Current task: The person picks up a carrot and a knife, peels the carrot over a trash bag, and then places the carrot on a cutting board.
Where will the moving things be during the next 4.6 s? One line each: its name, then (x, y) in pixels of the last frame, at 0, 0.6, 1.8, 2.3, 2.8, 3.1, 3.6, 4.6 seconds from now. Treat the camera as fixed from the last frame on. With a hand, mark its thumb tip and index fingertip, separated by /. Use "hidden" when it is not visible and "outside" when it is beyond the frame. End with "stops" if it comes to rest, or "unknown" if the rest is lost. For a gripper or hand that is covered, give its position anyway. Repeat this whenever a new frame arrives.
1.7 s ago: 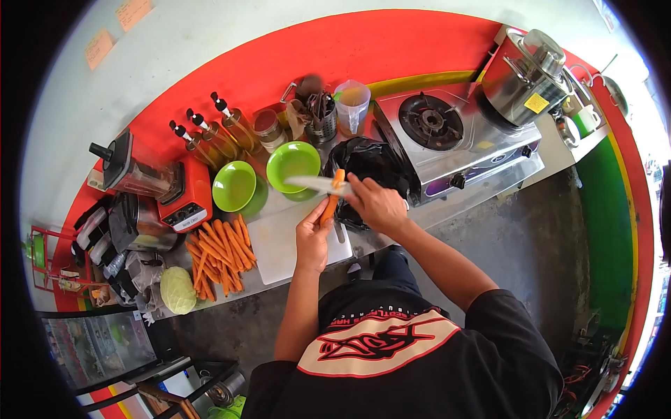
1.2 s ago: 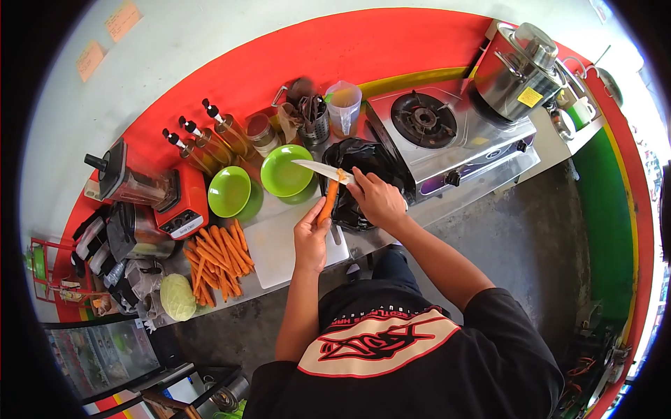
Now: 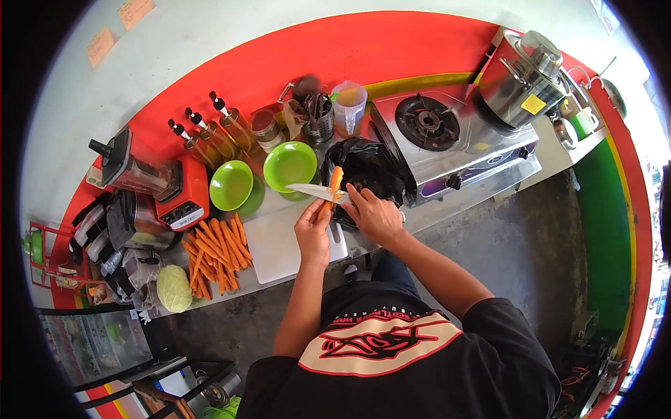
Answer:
large kitchen knife: (328, 194) (333, 186) (324, 191) (323, 186) (341, 161) (361, 156) (315, 198) (320, 200)
right hand: (344, 207)/(351, 186) (352, 198)/(360, 179) (345, 200)/(351, 179) (346, 194)/(351, 177) (357, 178)/(362, 170) (352, 171)/(351, 178) (339, 207)/(337, 182) (342, 207)/(342, 182)

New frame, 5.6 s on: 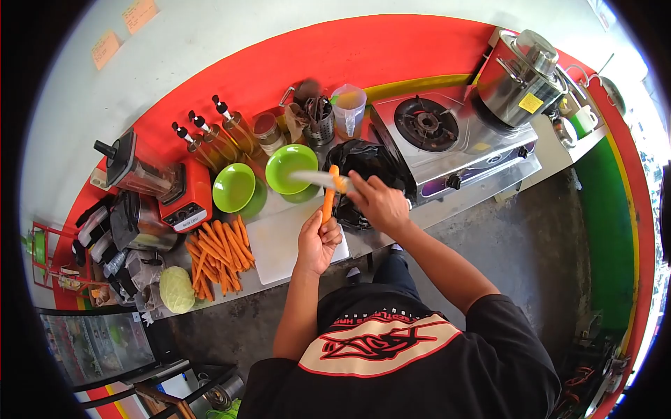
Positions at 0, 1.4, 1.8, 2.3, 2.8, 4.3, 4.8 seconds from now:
large kitchen knife: (329, 181) (330, 168) (326, 177) (323, 183) (319, 198) (331, 163) (331, 163)
left hand: (319, 210)/(334, 200) (325, 211)/(331, 197) (322, 210)/(328, 197) (323, 208)/(330, 195) (327, 206)/(329, 195) (324, 208)/(321, 194) (326, 207)/(324, 192)
right hand: (348, 201)/(349, 179) (351, 184)/(354, 165) (347, 191)/(349, 171) (346, 194)/(348, 174) (341, 209)/(340, 190) (349, 178)/(351, 163) (351, 179)/(353, 164)

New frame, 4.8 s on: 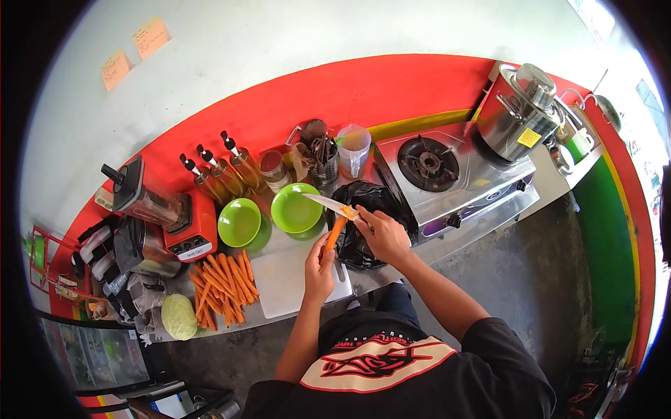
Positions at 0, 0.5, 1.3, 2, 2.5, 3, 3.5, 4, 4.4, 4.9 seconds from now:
orange carrot: (337, 230) (340, 232) (351, 219) (359, 208) (360, 220) (352, 233) (349, 230) (346, 229) (348, 228) (348, 224)
large kitchen knife: (338, 207) (353, 197) (378, 215) (375, 223) (349, 235) (343, 240) (337, 238) (339, 231) (341, 230) (341, 224)
left hand: (332, 250)/(330, 234) (333, 252)/(332, 237) (347, 219)/(347, 211) (362, 229)/(367, 221) (352, 242)/(362, 239) (348, 256)/(350, 244) (342, 252)/(337, 239) (340, 252)/(336, 241) (340, 249)/(338, 238) (332, 245)/(341, 239)
right hand: (357, 224)/(358, 208) (368, 216)/(370, 203) (370, 238)/(370, 232) (385, 240)/(386, 234) (368, 249)/(374, 226) (362, 251)/(365, 232) (355, 252)/(360, 231) (358, 244)/(364, 224) (359, 243)/(363, 224) (361, 238)/(363, 219)

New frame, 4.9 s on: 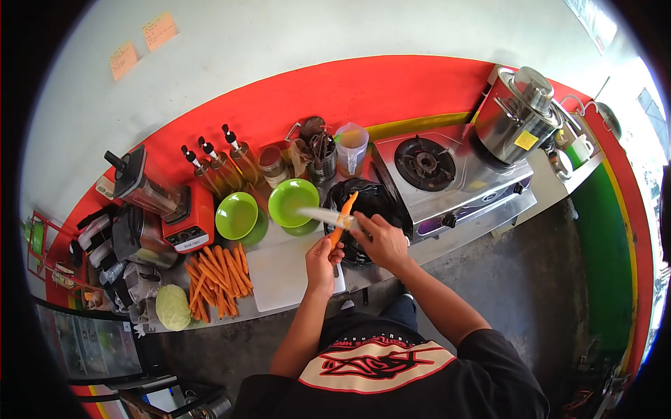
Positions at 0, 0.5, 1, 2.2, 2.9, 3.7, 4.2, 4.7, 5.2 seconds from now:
orange carrot: (343, 219) (339, 222) (341, 227) (357, 244) (354, 233) (350, 234) (350, 228) (359, 223) (346, 214)
large kitchen knife: (335, 218) (332, 218) (339, 212) (380, 184) (349, 215) (353, 203) (360, 211) (366, 217) (394, 217)
left hand: (326, 238)/(335, 234) (324, 239)/(335, 235) (328, 244)/(341, 243) (346, 250)/(354, 252) (351, 240)/(355, 226) (347, 243)/(350, 231) (348, 238)/(347, 221) (354, 233)/(359, 217) (346, 222)/(345, 205)
right hand: (354, 232)/(357, 214) (351, 233)/(355, 215) (356, 229)/(362, 211) (365, 209)/(363, 210) (372, 230)/(370, 205) (362, 215)/(360, 206) (374, 230)/(381, 211) (383, 240)/(390, 211) (409, 242)/(419, 219)

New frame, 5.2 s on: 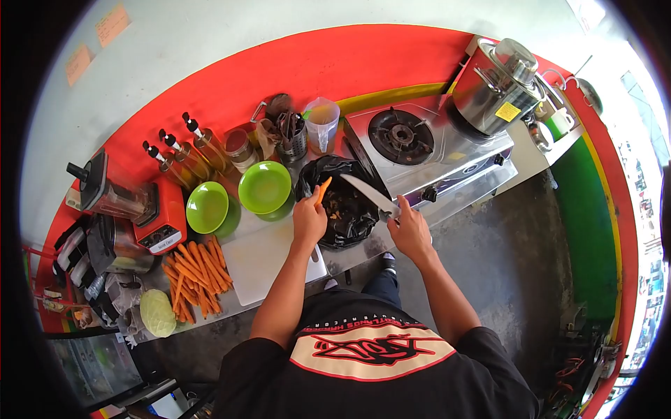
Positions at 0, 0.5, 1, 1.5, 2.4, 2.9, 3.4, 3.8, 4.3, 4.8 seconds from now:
orange carrot: (321, 195) (334, 199) (321, 206) (319, 208) (315, 206) (317, 208) (329, 186) (319, 190) (318, 193) (316, 198)
large kitchen knife: (372, 195) (335, 206) (312, 211) (314, 204) (315, 197) (347, 168) (341, 183) (312, 207) (306, 212) (301, 213)
left hand: (321, 204)/(318, 186) (336, 217)/(333, 207) (323, 219)/(316, 214) (321, 220)/(314, 212) (317, 218)/(310, 210) (315, 210)/(309, 195) (327, 200)/(328, 185) (322, 210)/(319, 196) (319, 217)/(316, 203) (318, 222)/(318, 208)
right hand: (390, 221)/(399, 196) (354, 219)/(354, 203) (333, 225)/(332, 204) (335, 214)/(337, 196) (332, 213)/(336, 198) (343, 196)/(347, 186) (328, 211)/(331, 201) (336, 220)/(336, 203) (327, 224)/(329, 204) (323, 225)/(324, 205)

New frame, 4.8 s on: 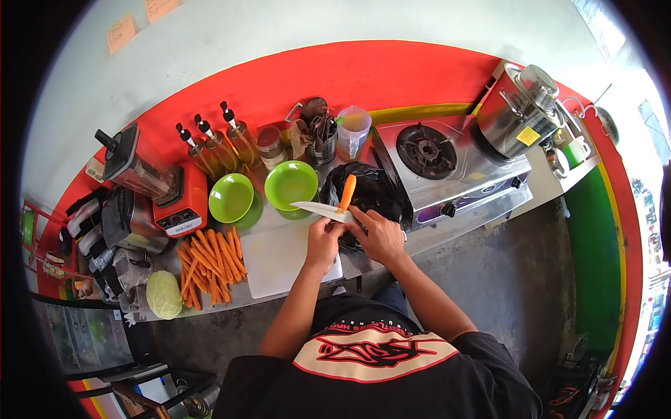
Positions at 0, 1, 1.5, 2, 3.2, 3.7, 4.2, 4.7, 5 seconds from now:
large kitchen knife: (329, 212) (339, 192) (342, 193) (342, 195) (370, 181) (338, 205) (335, 204) (332, 206) (352, 211)
right hand: (349, 225)/(352, 207) (353, 213)/(353, 217) (359, 210)/(358, 221) (360, 214)/(362, 225) (375, 200)/(375, 192) (358, 219)/(360, 200) (355, 219)/(357, 202) (350, 220)/(355, 202) (358, 213)/(358, 211)

